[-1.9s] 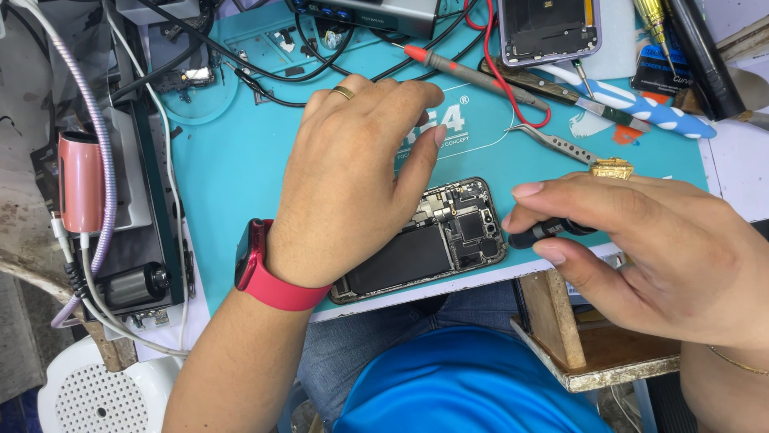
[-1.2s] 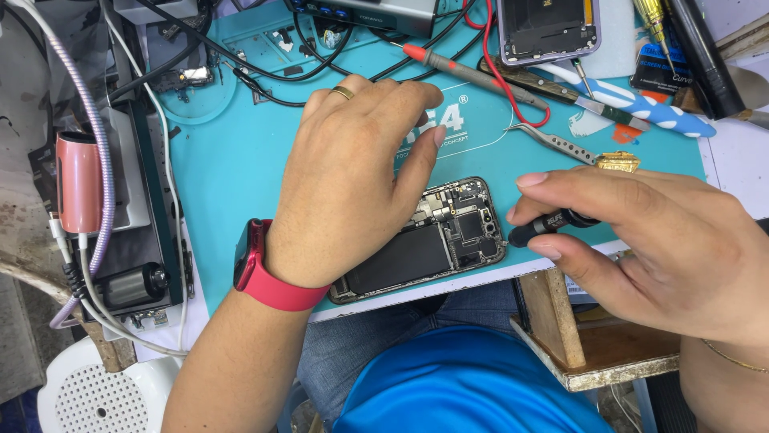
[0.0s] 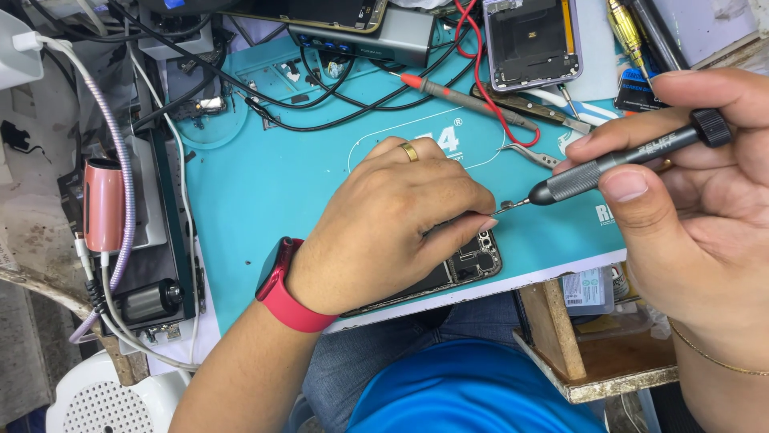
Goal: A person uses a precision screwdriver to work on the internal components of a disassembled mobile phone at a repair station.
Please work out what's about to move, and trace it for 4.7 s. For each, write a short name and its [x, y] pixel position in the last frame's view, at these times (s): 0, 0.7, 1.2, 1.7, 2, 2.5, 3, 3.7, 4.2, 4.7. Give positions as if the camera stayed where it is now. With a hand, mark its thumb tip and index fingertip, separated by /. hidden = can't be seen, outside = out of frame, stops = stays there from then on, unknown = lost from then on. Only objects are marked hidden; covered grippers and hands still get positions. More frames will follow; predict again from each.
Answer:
grey precision screwdriver: [619, 164] [627, 164] [632, 149] [632, 150] [622, 160] [623, 169] [625, 171] [624, 168] [565, 235] [544, 245]
left hand: [494, 222]/[486, 222] [493, 218]/[479, 220] [347, 113]/[351, 115] [442, 159]/[441, 134] [491, 196]/[480, 188] [493, 198]/[484, 198] [496, 202]/[483, 201] [493, 197]/[487, 197] [477, 229]/[473, 191] [442, 155]/[435, 141]
right hand: [612, 170]/[665, 86] [619, 166]/[680, 82] [630, 146]/[691, 61] [628, 149]/[693, 79] [625, 172]/[691, 107] [623, 185]/[691, 115] [625, 182]/[690, 114] [621, 184]/[686, 115] [540, 237]/[549, 185] [526, 256]/[522, 205]

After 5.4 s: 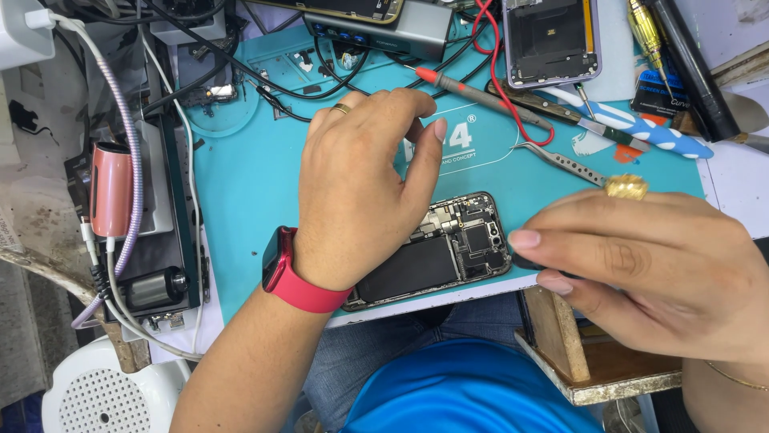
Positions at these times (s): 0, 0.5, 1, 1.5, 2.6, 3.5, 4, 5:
grey precision screwdriver: [531, 262] [539, 271] [536, 267] [538, 263] [531, 264] [530, 260] [534, 259] [560, 257]
left hand: [437, 127]/[430, 128] [430, 122]/[422, 121] [384, 89]/[381, 69] [394, 93]/[390, 79] [403, 101]/[401, 92] [401, 97]/[398, 94] [387, 92]/[389, 83] [243, 53]/[244, 30]
right hand: [550, 271]/[523, 240] [560, 280]/[522, 248] [548, 275]/[525, 239] [567, 264]/[533, 237] [549, 275]/[527, 239] [558, 266]/[532, 232] [561, 268]/[534, 228] [578, 275]/[556, 221]

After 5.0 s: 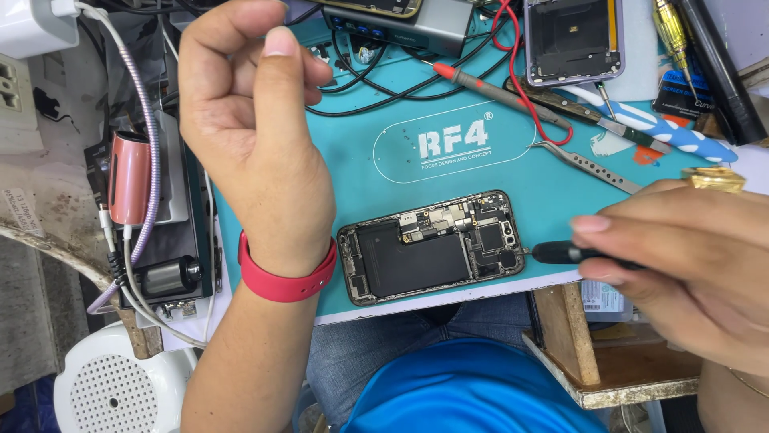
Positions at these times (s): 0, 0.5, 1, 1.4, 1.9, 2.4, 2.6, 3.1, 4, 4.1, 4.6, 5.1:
grey precision screwdriver: [583, 255] [663, 205] [532, 256] [507, 260] [578, 219] [577, 223] [576, 224] [575, 227] [742, 189] [734, 184] [710, 163] [546, 193]
opened phone with exposed battery and board: [430, 248] [430, 248] [430, 248] [435, 255] [466, 236] [463, 236] [458, 237] [478, 217] [465, 232] [465, 248] [456, 240] [456, 242]
left hand: [273, 40]/[274, 16] [317, 42]/[319, 28] [329, 47]/[329, 30] [333, 49]/[334, 35] [307, 41]/[313, 25] [330, 46]/[338, 35] [339, 48]/[347, 40] [307, 46]/[311, 27] [472, 191]/[459, 204] [484, 215]/[443, 221] [478, 213]/[427, 211] [494, 200]/[499, 141]
right hand: [600, 274]/[580, 218] [708, 194]/[703, 166] [489, 311]/[544, 254] [476, 303]/[523, 253] [505, 291]/[562, 234] [511, 289]/[505, 174] [506, 290]/[502, 184] [521, 289]/[546, 172] outside/[700, 109] outside/[698, 110] [694, 138]/[695, 127] [577, 213]/[563, 183]

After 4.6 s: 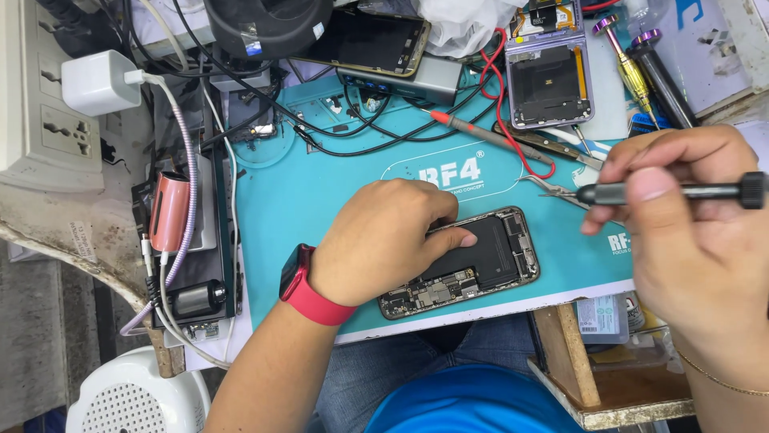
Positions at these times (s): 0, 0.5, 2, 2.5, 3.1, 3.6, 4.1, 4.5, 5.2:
grey precision screwdriver: [661, 192] [526, 219] [476, 172] [600, 178] [598, 195] [605, 195] [608, 195] [606, 198] [642, 210]
left hand: [472, 238]/[427, 237] [480, 226]/[482, 177] [280, 92]/[289, 77] [491, 212]/[495, 189] [502, 213]/[489, 208] [498, 206]/[485, 207] [500, 206]/[485, 205] [497, 206]/[487, 206] [480, 195]/[465, 199]
right hand: [645, 172]/[646, 163] [553, 236]/[541, 211] [494, 171]/[499, 141] [639, 171]/[649, 155] [642, 193]/[649, 170] [649, 194]/[655, 173] [651, 193]/[660, 173] [650, 196]/[658, 176] [683, 214]/[685, 172]

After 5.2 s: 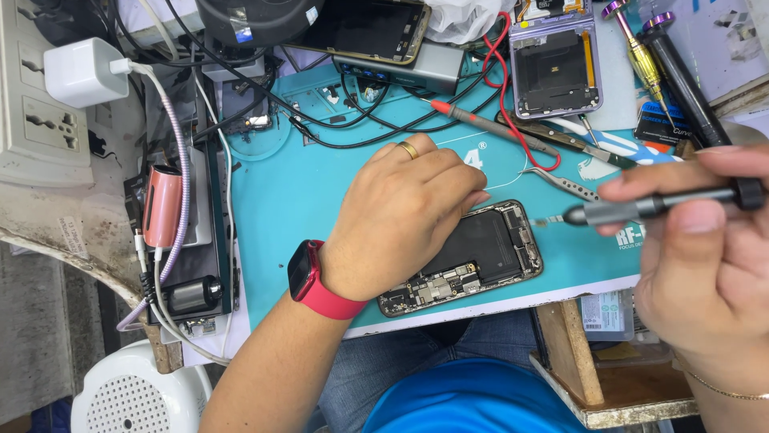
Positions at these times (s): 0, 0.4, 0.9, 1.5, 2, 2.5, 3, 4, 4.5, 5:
grey precision screwdriver: [655, 206] [577, 267] [567, 263] [538, 277] [545, 285] [558, 288] [560, 290] [553, 289] [547, 283] [544, 283]
left hand: [483, 190]/[467, 194] [470, 167]/[446, 181] [463, 162]/[441, 178] [462, 163]/[437, 180] [463, 166]/[439, 180] stops
right hand: [699, 211]/[702, 166] [583, 270]/[570, 229] [571, 264]/[559, 225] [562, 283]/[538, 252] [562, 295]/[546, 263] [581, 293]/[552, 263] [574, 303]/[552, 268] [570, 302]/[546, 267] [554, 310]/[541, 263] [550, 293]/[530, 259]

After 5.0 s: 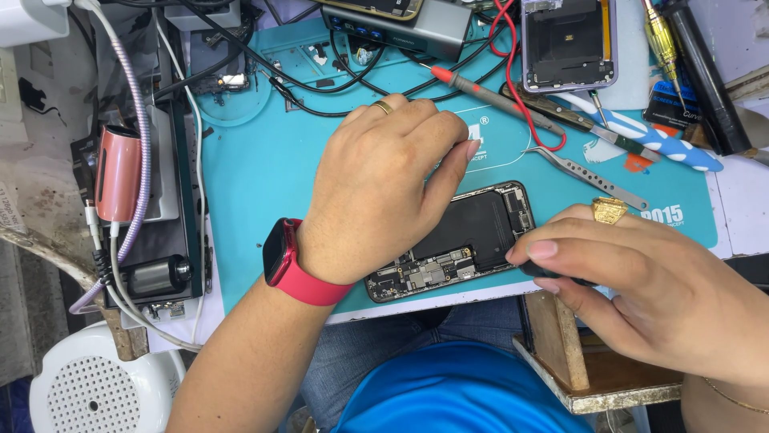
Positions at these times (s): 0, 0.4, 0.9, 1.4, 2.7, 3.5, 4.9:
grey precision screwdriver: [550, 272] [543, 264] [670, 215] [642, 220] [579, 260] [542, 271] [528, 289]
left hand: [471, 140]/[445, 154] [473, 141]/[448, 154] [495, 189]/[476, 192] [510, 204]/[484, 203] [479, 195]/[466, 179] [464, 148]/[439, 160] [453, 140]/[434, 152]
right hand: [553, 281]/[540, 246] [541, 280]/[542, 241] [650, 229]/[719, 221] [627, 239]/[697, 230] [566, 276]/[579, 213] [538, 287]/[531, 237] [544, 302]/[540, 266]

